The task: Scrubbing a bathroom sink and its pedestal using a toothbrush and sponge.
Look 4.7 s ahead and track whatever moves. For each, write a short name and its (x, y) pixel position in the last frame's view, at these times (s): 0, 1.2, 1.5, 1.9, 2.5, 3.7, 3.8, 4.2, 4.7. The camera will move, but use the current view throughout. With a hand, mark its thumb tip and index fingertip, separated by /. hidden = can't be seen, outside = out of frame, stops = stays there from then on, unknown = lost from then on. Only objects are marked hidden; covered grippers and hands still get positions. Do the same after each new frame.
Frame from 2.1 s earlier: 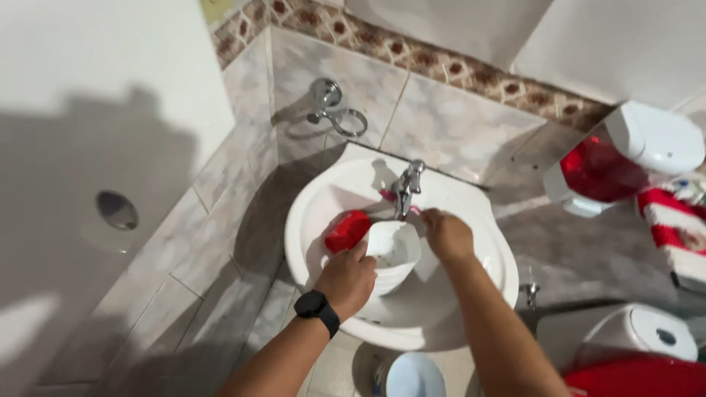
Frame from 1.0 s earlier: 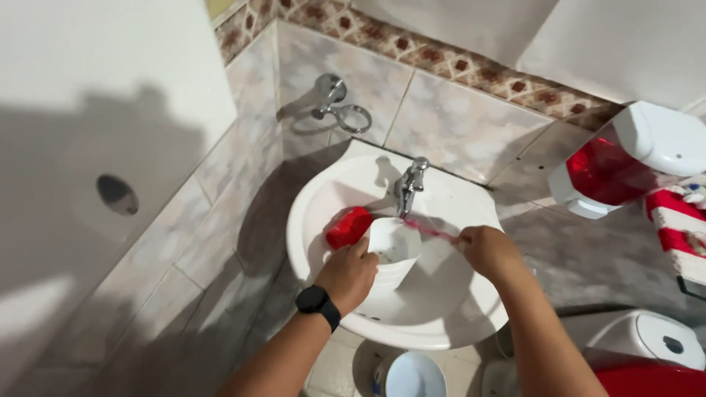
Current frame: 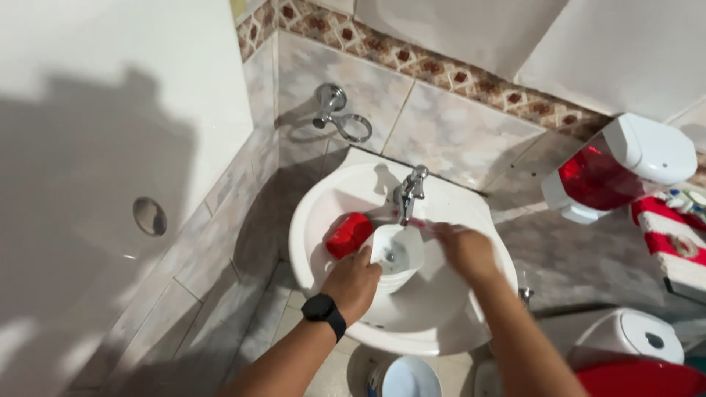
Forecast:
pink toothbrush: (426, 224) (438, 218) (431, 211) (433, 223) (430, 217) hidden hidden (425, 227) (421, 224)
left hand: (371, 277)/(370, 279) (377, 273)/(371, 276) (377, 270)/(369, 274) (394, 239)/(386, 223) (373, 210)/(382, 220) (366, 212)/(370, 212) (364, 212)/(369, 211) (375, 213)/(381, 218) (378, 206)/(380, 214)
right hand: (439, 235)/(437, 228) (449, 219)/(455, 222) (446, 221)/(452, 225) (443, 226)/(440, 219) (445, 227)/(439, 220) (399, 246)/(404, 245) (411, 240)/(410, 241) (437, 237)/(437, 228) (432, 225)/(439, 226)

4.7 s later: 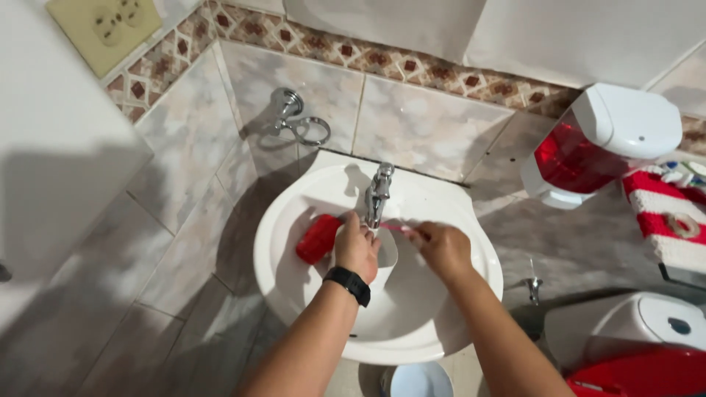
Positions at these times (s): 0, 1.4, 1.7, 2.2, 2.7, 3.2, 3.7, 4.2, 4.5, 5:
pink toothbrush: (396, 228) (397, 227) (402, 218) (397, 214) (401, 215) (399, 218) (404, 218) (409, 218) (386, 212) (398, 216)
left hand: (352, 213)/(360, 219) (348, 216)/(360, 217) (348, 216)/(361, 216) (345, 215)/(361, 213) (351, 213)/(363, 211) (340, 216)/(351, 223) (338, 222)/(344, 223) (354, 219)/(362, 222) (357, 218)/(368, 216) (345, 216)/(362, 214)
right hand: (407, 229)/(416, 229) (406, 231)/(415, 229) (411, 224)/(416, 226) (408, 214)/(421, 218) (414, 221)/(419, 224) (408, 220)/(420, 225) (384, 248)/(386, 248) (420, 225)/(422, 217) (404, 217)/(404, 213) (405, 219)/(409, 221)

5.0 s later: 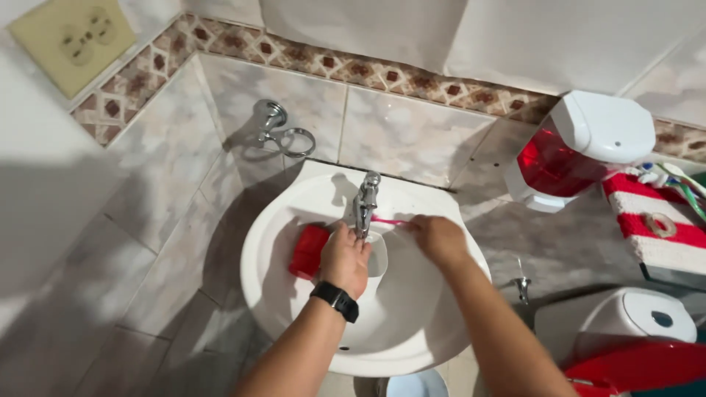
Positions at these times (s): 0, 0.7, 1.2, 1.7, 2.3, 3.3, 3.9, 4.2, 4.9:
pink toothbrush: (393, 222) (384, 229) (375, 240) (377, 240) (378, 240) (387, 227) (392, 239) (381, 220) (376, 246)
white plastic container: (375, 258) (375, 258) (375, 258) (375, 258) (360, 258) stops
left hand: (341, 224)/(357, 221) (346, 224)/(361, 223) (339, 225)/(353, 224) (326, 233)/(333, 230) (359, 284)/(345, 253) (359, 297)/(344, 261) (356, 298)/(344, 262) (356, 298)/(344, 261) (353, 294)/(339, 259)
right hand: (400, 224)/(404, 227) (413, 234)/(402, 226) (405, 253)/(393, 241) (371, 256)/(375, 257) (382, 244)/(386, 241) (398, 233)/(411, 240) (412, 242)/(410, 234) (389, 235)/(387, 223) (387, 269)/(384, 255)

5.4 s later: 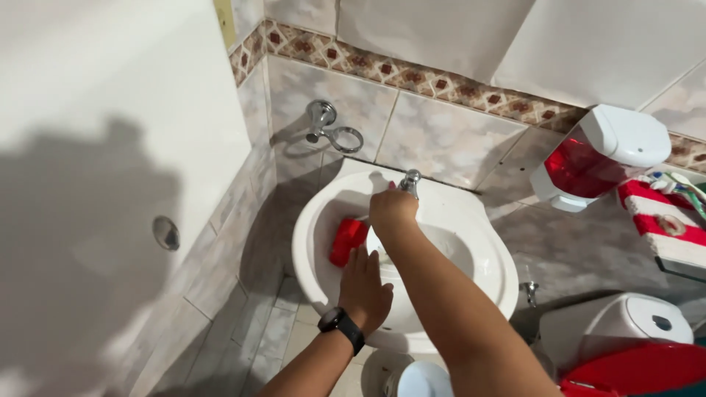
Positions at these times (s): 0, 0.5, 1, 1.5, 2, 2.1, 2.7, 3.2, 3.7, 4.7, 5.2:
pink toothbrush: (392, 186) (390, 226) (425, 202) (428, 214) (418, 235) (414, 234) (398, 249) (420, 248) (415, 218) (425, 222) (425, 236)
white plastic container: (381, 256) (382, 249) (393, 249) (393, 250) (392, 252) (392, 255) (391, 259) (392, 257) (391, 257) (397, 261) (392, 257)
left hand: (388, 285)/(371, 251) (378, 276)/(360, 248) (383, 278)/(367, 248) (385, 278)/(370, 248) (386, 281)/(379, 256) (384, 282)/(381, 268) (385, 275)/(382, 274) (385, 279)/(382, 264) (386, 283)/(379, 261) (393, 287)/(385, 265) (391, 286)/(379, 259)
right hand: (384, 210)/(384, 209) (407, 251)/(404, 248) (435, 209)/(427, 204) (445, 231)/(435, 225) (436, 250)/(426, 244) (432, 250)/(421, 243) (418, 249)/(415, 250) (443, 254)/(445, 252) (433, 225)/(431, 223) (442, 224)/(437, 222) (437, 247)/(433, 247)

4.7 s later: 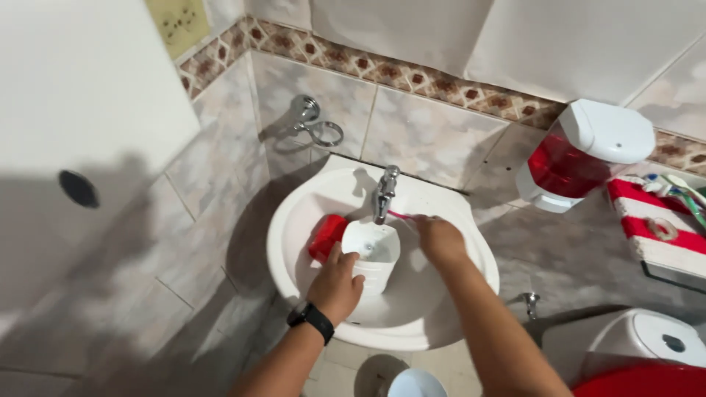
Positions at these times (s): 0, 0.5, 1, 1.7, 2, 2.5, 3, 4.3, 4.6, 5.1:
pink toothbrush: (406, 217) (404, 231) (376, 233) (379, 231) (372, 233) (369, 234) (380, 232) (398, 217) (399, 216) (415, 222)
white plastic container: (372, 254) (365, 250) (353, 250) (355, 244) (355, 242) (352, 245) (355, 244) (365, 250) stops
left hand: (361, 279)/(356, 256) (360, 278)/(351, 250) (349, 278)/(343, 247) (350, 272)/(342, 239) (350, 273)/(342, 239) (350, 274)/(344, 240) (347, 274)/(340, 240) (350, 273)/(339, 239) stops
right hand: (422, 220)/(419, 218) (414, 242)/(412, 242) (376, 243)/(373, 246) (385, 240)/(379, 249) (377, 243)/(375, 246) (374, 243)/(367, 242) (381, 238)/(376, 237) (407, 222)/(411, 219) (411, 209)/(415, 213) (429, 231)/(432, 230)

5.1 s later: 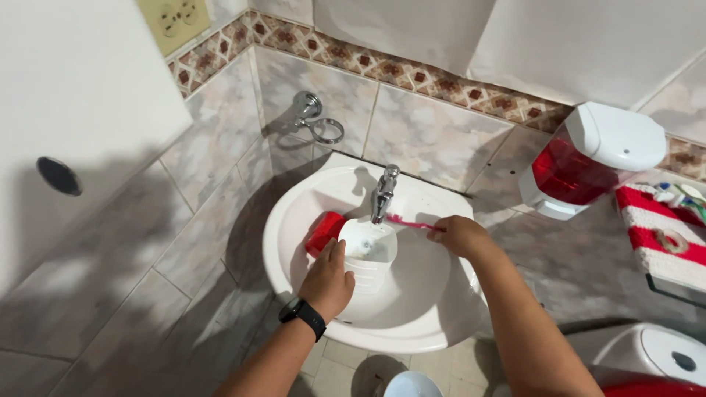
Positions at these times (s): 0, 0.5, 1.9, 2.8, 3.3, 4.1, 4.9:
pink toothbrush: (417, 225) (410, 216) (400, 207) (357, 254) (364, 181) (397, 228) (406, 207)
white plastic container: (367, 253) (369, 251) (366, 244) (345, 237) (337, 245) (355, 243) (362, 243)
right hand: (430, 235)/(434, 233) (416, 219)/(430, 229) (404, 213)/(402, 218) (371, 253)/(377, 252) (350, 204)/(353, 206) (411, 251)/(407, 235) (423, 226)/(412, 216)

